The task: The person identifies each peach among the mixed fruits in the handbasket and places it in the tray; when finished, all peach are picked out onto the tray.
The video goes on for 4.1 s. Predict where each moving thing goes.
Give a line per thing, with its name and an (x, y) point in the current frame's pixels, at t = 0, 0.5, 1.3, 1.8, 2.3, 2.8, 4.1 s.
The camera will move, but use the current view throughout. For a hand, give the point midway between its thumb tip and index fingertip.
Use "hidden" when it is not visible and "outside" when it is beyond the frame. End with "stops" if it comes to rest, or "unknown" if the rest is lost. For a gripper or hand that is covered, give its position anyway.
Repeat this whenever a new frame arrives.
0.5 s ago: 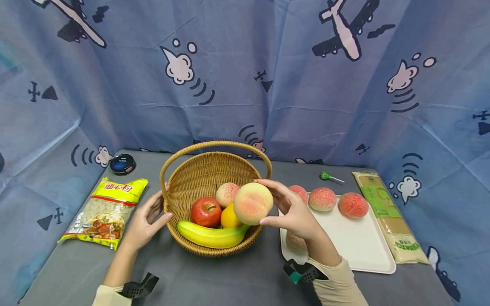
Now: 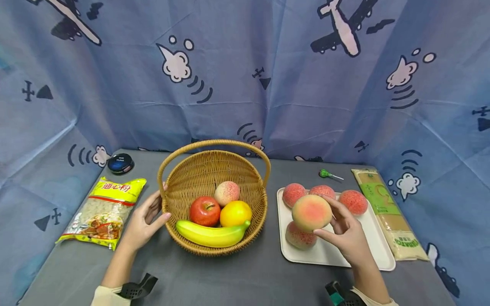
smooth yellow-pink peach: (312, 213) (337, 227) (337, 240) stops
right hand: (326, 213) (349, 227) (349, 237) (356, 233) (336, 226) (278, 202) (229, 175)

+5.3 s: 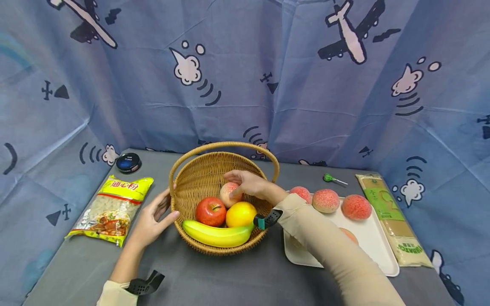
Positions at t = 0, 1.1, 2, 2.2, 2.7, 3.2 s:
pale peach with pink speckles: (231, 195) (230, 192) (240, 192) (254, 196) (309, 212) (372, 226)
right hand: (235, 186) (235, 190) (246, 187) (261, 192) (319, 208) (381, 220)

